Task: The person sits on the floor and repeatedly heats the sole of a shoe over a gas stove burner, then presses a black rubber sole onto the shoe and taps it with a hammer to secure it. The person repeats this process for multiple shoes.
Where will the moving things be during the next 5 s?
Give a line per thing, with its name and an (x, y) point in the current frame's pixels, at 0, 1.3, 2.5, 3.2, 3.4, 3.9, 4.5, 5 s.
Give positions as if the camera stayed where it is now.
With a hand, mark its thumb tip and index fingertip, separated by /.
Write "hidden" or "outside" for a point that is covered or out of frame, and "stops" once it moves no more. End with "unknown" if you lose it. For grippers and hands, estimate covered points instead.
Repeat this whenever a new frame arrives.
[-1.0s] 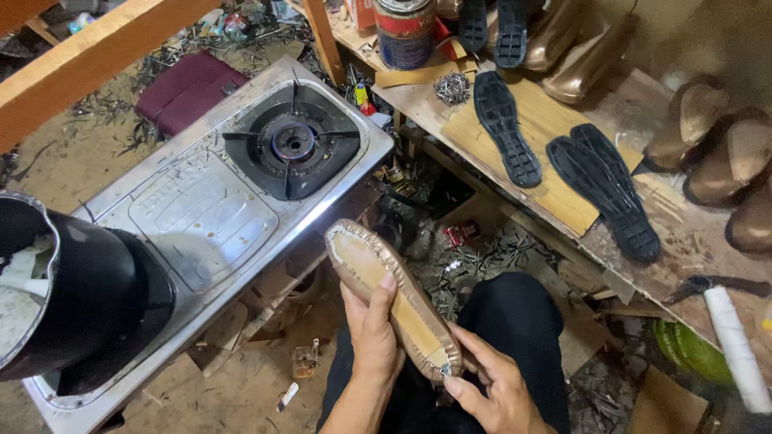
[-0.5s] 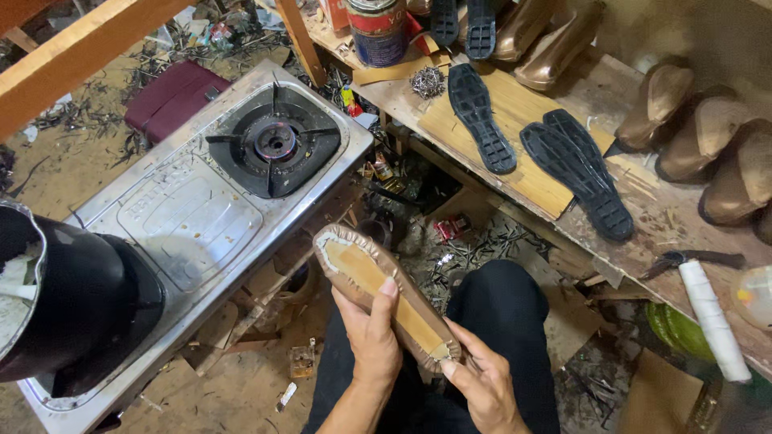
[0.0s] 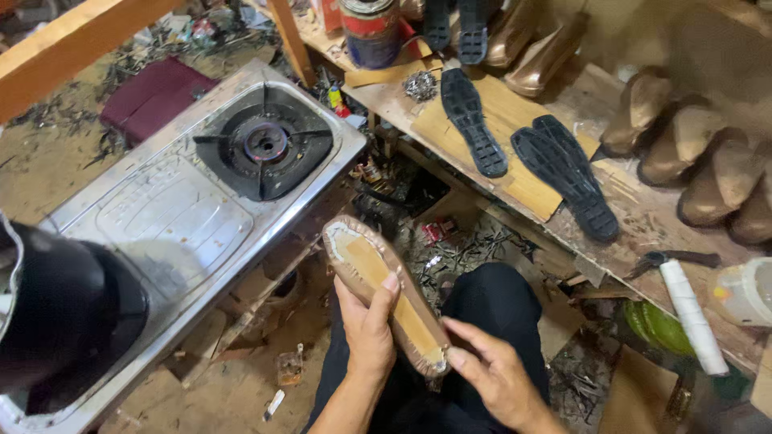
bronze shoe with tan underside: (386, 295) (436, 327) (436, 327) (436, 327) (436, 327) (436, 327) (452, 365) (430, 373)
black rubber sole: (472, 122) (417, 183) (238, 117) (257, 118) (277, 112) (367, 132) (523, 358) (459, 391)
left hand: (392, 280)/(366, 254) (402, 256)/(408, 225) (399, 241)/(398, 228) (398, 241)/(398, 233) (402, 245)/(401, 235) (435, 285)/(430, 267) (459, 362)/(437, 298) (399, 331)/(429, 313)
right hand: (455, 350)/(445, 320) (484, 211)/(477, 192) (272, 122)/(279, 117) (292, 114)/(302, 105) (311, 122)/(319, 113) (393, 163)/(402, 108) (543, 377)/(528, 353) (473, 396)/(466, 389)

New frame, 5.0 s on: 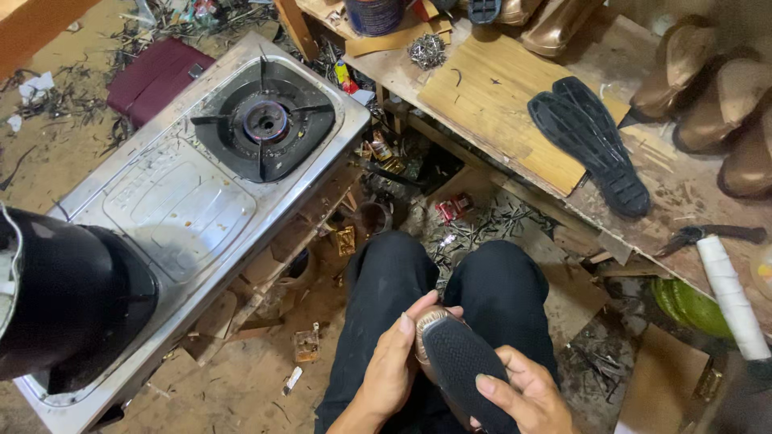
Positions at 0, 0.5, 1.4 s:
black rubber sole: (469, 374) (465, 369) (440, 395)
left hand: (404, 314)/(437, 295) (409, 319)/(441, 296) (400, 361)/(406, 328)
right hand: (484, 380)/(477, 373) (478, 375)/(472, 371) (450, 411)/(449, 398)

